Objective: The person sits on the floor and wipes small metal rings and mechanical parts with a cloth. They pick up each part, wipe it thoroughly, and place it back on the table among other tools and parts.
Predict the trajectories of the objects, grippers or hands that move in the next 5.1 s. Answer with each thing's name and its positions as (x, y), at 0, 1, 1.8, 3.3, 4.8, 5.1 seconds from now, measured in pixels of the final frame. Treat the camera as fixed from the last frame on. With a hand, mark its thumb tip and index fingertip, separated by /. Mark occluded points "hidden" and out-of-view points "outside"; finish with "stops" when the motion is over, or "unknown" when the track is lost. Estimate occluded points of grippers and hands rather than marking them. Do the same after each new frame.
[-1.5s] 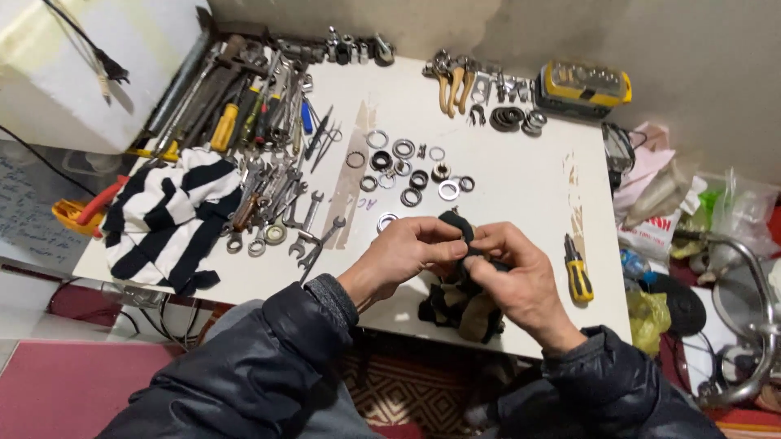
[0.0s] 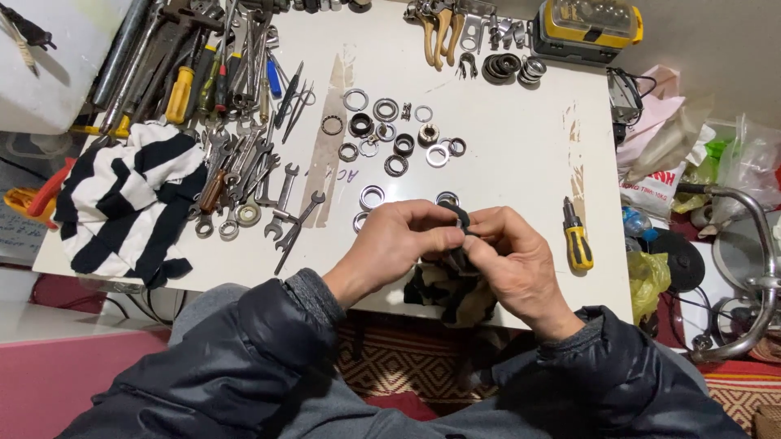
black and beige striped cloth: (454, 278) (451, 276) (449, 276) (452, 281) (470, 272) (458, 264)
left hand: (461, 238)/(452, 219) (449, 203)/(445, 227) (458, 221)/(449, 220) (459, 236)/(451, 217) (462, 243)/(463, 201) (455, 235)/(453, 192)
right hand: (464, 239)/(468, 233) (457, 246)/(459, 228) (459, 245)/(455, 214) (458, 255)/(466, 229) (503, 220)/(500, 213) (481, 229)/(477, 208)

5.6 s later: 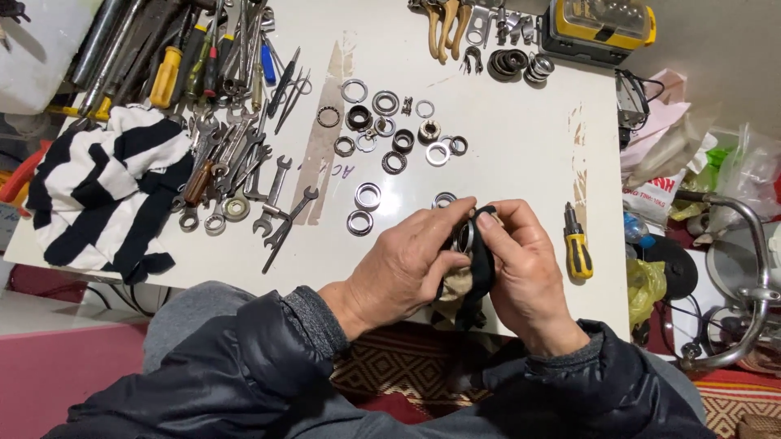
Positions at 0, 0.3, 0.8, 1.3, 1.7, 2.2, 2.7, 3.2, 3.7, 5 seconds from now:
black and beige striped cloth: (470, 271) (465, 269) (468, 267) (458, 251) (466, 270) (469, 268) (483, 256) (471, 260) (477, 268) (481, 266)
shiny steel bearing cup ring: (463, 235) (457, 225) (458, 220) (448, 206) (455, 218) (464, 234) (458, 220) hidden hidden hidden
left hand: (469, 253)/(476, 198) (462, 243)/(460, 188) (463, 241)/(470, 196) (445, 220)/(452, 192) (458, 256)/(467, 234) (460, 252)/(471, 228) (459, 233)/(468, 209) (465, 228)/(478, 204) (474, 235)/(483, 211) (474, 230)/(487, 201)
right hand: (489, 216)/(482, 212) (480, 220)/(480, 214) (482, 213)/(484, 208) (490, 218)/(487, 185) (477, 231)/(479, 208) (495, 236)/(497, 215) (532, 210)/(542, 191) (482, 214)/(482, 199) (482, 218)/(480, 222) (490, 222)/(488, 219)

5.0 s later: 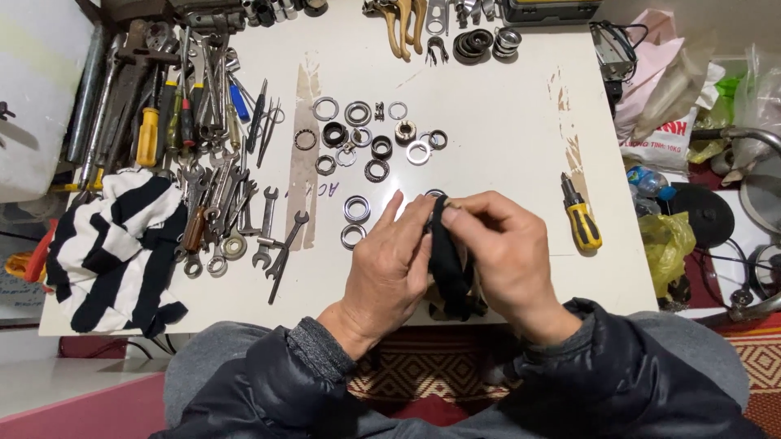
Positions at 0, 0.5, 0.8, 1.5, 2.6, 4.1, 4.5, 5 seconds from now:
left hand: (432, 228)/(437, 197) (427, 231)/(439, 204) (437, 232)/(442, 203) (435, 235)/(438, 202) (445, 235)/(445, 198) (426, 239)/(444, 209) (439, 239)/(440, 205) (433, 239)/(443, 212)
right hand: (449, 216)/(447, 212) (435, 221)/(432, 221) (449, 211)/(451, 223) (444, 214)/(448, 218) (449, 215)/(457, 219) (441, 240)/(439, 244) (454, 220)/(452, 209) (434, 229)/(437, 225)

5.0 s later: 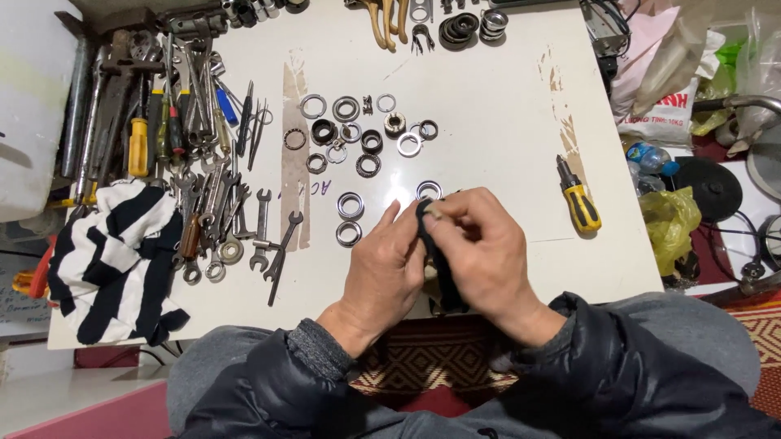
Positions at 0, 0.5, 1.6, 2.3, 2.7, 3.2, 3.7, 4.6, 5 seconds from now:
black and beige striped cloth: (439, 262) (457, 257) (450, 255) (468, 262) (468, 245) (463, 258) (457, 251) (451, 252) (444, 261)
left hand: (428, 232)/(437, 204) (447, 234)/(444, 198) (428, 232)/(428, 200) (438, 237)/(444, 214) (426, 213)/(432, 188) (428, 220)/(429, 203) (421, 206)/(425, 186) (416, 203)/(425, 190) (418, 209)/(419, 198)
right hand: (429, 222)/(432, 218) (452, 192)/(452, 196) (443, 207)/(441, 196) (453, 222)/(447, 208) (480, 197)/(474, 174) (450, 226)/(449, 194) (446, 223)/(445, 203) (446, 222)/(446, 202) (434, 226)/(423, 204)

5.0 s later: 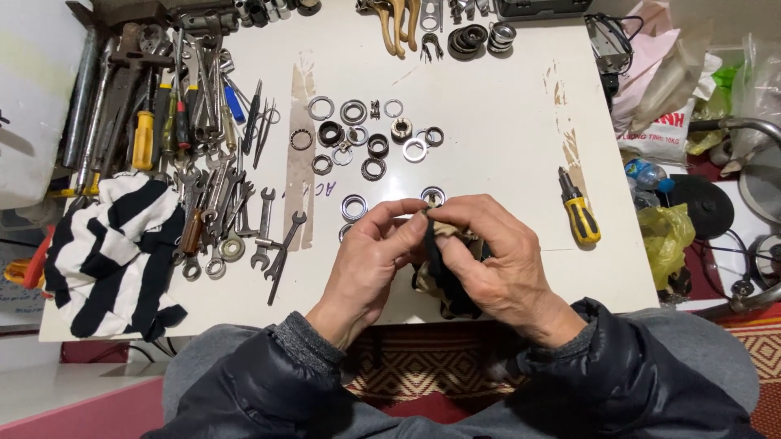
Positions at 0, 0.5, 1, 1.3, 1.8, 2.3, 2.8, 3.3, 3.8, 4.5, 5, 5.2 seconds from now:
black and beige striped cloth: (447, 268) (444, 268) (448, 263) (450, 263) (447, 270) (453, 270) (441, 270) (449, 260) (444, 268) (434, 284) (444, 258) (444, 251)
shiny steel bearing cup ring: (429, 220) (427, 222) (425, 221) (423, 220) (433, 222) (434, 229) (423, 252) (417, 215) (417, 215) (418, 223) stops
left hand: (422, 216)/(422, 204) (415, 204)/(418, 203) (421, 210)/(434, 227) (412, 202)/(424, 199) (436, 231)/(437, 208) (441, 242)/(438, 214) (423, 226)/(426, 260) (406, 207)/(417, 194) (415, 212)/(418, 196) (425, 234)/(421, 205) (398, 205)/(417, 190) (395, 197)/(416, 195)
right hand: (438, 233)/(428, 211) (438, 243)/(435, 222) (442, 224)/(443, 205) (449, 218)/(445, 200) (446, 238)/(443, 210) (439, 238)/(452, 230) (443, 245)/(437, 241) (457, 217)/(462, 195) (433, 245)/(418, 214) (431, 235)/(414, 238) (466, 221)/(470, 176) (463, 224)/(467, 172)

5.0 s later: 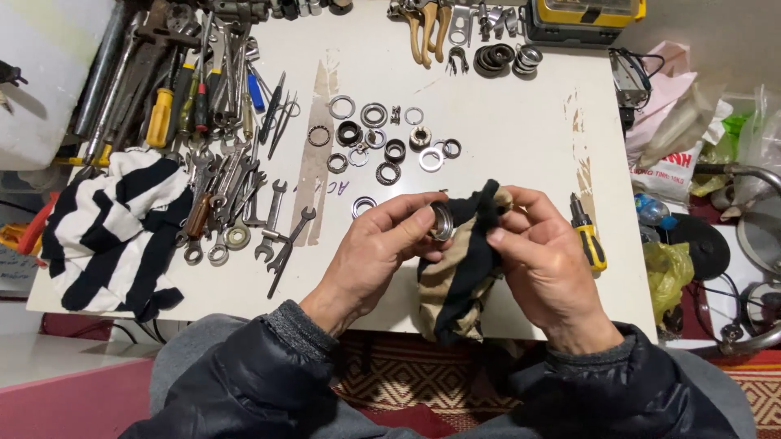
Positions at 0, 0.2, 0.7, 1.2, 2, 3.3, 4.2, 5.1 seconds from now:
black and beige striped cloth: (463, 266) (465, 260) (456, 273) (456, 280) (454, 284) (457, 292) (461, 291) (463, 286)
shiny steel bearing cup ring: (441, 222) (438, 226) (438, 241) (438, 256) hidden hidden (452, 254) (444, 244)
left hand: (428, 208)/(445, 198) (425, 201)/(442, 203) (438, 226)/(443, 212) (441, 219)/(439, 249) (449, 248)/(440, 250) (441, 239)/(441, 270) (459, 267)/(444, 259) (452, 260)/(441, 231)
right hand: (489, 233)/(498, 191) (487, 236)/(496, 187) (455, 247)/(456, 210) (450, 244)/(445, 232) (455, 249)/(459, 246) (451, 245)/(448, 245) (466, 264)/(454, 250) (466, 256)/(457, 243)

